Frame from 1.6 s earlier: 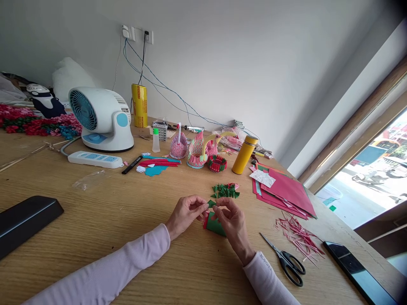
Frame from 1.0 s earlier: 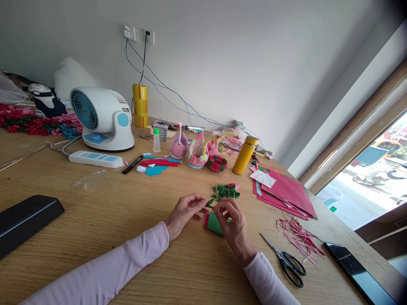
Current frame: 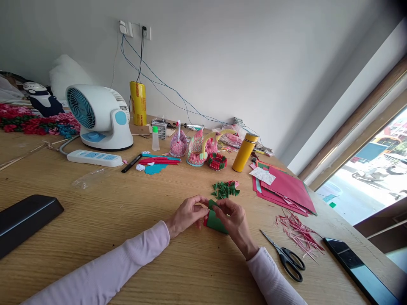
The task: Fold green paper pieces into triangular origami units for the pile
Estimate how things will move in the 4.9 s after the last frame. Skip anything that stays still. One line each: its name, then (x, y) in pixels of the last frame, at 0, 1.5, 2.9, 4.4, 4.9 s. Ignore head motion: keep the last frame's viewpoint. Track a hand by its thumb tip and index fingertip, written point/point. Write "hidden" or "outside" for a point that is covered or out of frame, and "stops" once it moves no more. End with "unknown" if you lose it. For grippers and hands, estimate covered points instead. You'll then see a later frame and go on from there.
left hand: (212, 208)/(212, 207) (212, 206)/(211, 207) (213, 211)/(214, 218) (211, 202)/(209, 210) (211, 201)/(211, 210)
right hand: (213, 207)/(213, 208) (211, 208)/(212, 198) (213, 208)/(212, 211) (213, 211)/(207, 212) (213, 205)/(214, 199)

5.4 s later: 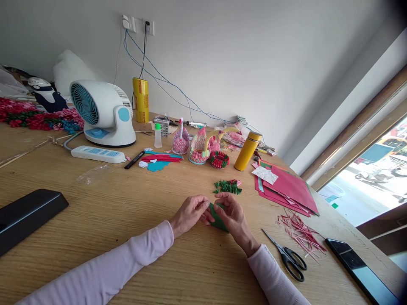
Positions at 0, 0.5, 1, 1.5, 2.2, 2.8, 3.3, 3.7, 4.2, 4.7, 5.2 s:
small green paper piece: (212, 207) (214, 203) (213, 206) (214, 206) (213, 206) (212, 205) (209, 196) (207, 196) (209, 200) (211, 203) (212, 203)
left hand: (214, 201)/(213, 209) (214, 201)/(211, 203) (216, 204)/(215, 206) (214, 203)/(212, 207) (214, 200)/(213, 206) (214, 203)/(211, 202) (213, 201)/(211, 201) (211, 202)/(209, 202) (214, 207)/(211, 205) (215, 209)/(211, 203) (215, 212)/(212, 207)
right hand: (215, 205)/(216, 198) (215, 204)/(216, 203) (216, 206)/(216, 206) (217, 205)/(216, 198) (220, 203)/(217, 199) (217, 208)/(212, 204) (215, 202)/(212, 209) (216, 205)/(215, 201) (214, 211)/(210, 211) (215, 210)/(213, 212) (213, 210)/(213, 212)

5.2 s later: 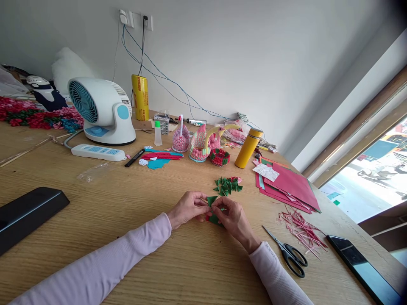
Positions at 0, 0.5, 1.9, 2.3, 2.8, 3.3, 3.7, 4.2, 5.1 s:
left hand: (215, 209)/(212, 204) (214, 206)/(210, 197) (214, 202)/(212, 201) (215, 199)/(212, 203) (213, 200)/(212, 204) (215, 203)/(213, 206) (213, 200)/(210, 199) (214, 202)/(208, 199) (212, 198)/(210, 199)
right hand: (213, 208)/(214, 210) (215, 206)/(217, 196) (216, 201)/(216, 201) (213, 203)/(214, 202) (214, 202)/(214, 201) (215, 202)/(215, 201) (218, 200)/(220, 197) (214, 201)/(213, 202) (215, 200)/(212, 205)

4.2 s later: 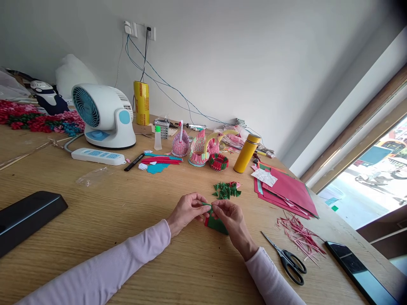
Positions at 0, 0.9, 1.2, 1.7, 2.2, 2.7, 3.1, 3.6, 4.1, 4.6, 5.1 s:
left hand: (213, 207)/(207, 204) (211, 203)/(209, 204) (211, 204)/(210, 204) (209, 211)/(211, 206) (207, 211)/(211, 206) (205, 210)/(209, 210) (208, 209)/(209, 210) (206, 208)/(211, 207) (207, 207)/(210, 205) (212, 215)/(213, 211) (211, 209)/(208, 211)

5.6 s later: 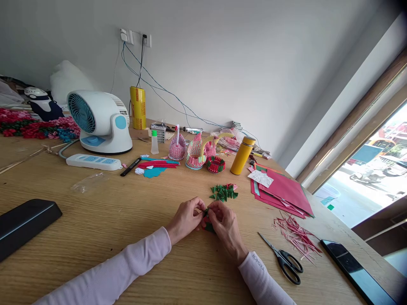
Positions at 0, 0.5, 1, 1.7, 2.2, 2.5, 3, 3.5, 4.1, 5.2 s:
left hand: (205, 213)/(205, 210) (208, 211)/(206, 211) (209, 206)/(206, 207) (207, 204)/(208, 207) (208, 202)/(207, 210) (208, 203)/(208, 209) (210, 207)/(210, 214) (212, 210)/(211, 214) stops
right hand: (210, 211)/(208, 212) (211, 211)/(208, 211) (211, 207)/(209, 206) (212, 206)/(208, 206) (211, 206)/(207, 208) (210, 207)/(207, 206) (212, 208)/(209, 203) (212, 208)/(209, 202) (212, 210)/(207, 211) (213, 211)/(211, 217)

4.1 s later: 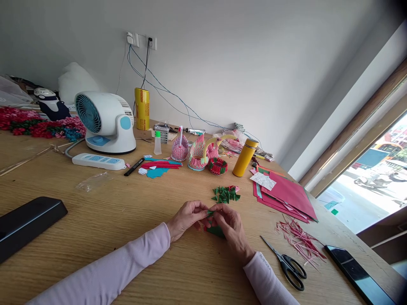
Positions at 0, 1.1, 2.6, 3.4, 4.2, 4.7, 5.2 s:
left hand: (213, 212)/(210, 214) (211, 212)/(210, 214) (213, 216)/(210, 216) (211, 217)/(208, 223) stops
right hand: (215, 212)/(210, 213) (215, 213)/(214, 218) (214, 213)/(212, 217) (213, 215)/(213, 221) (213, 216)/(214, 226) stops

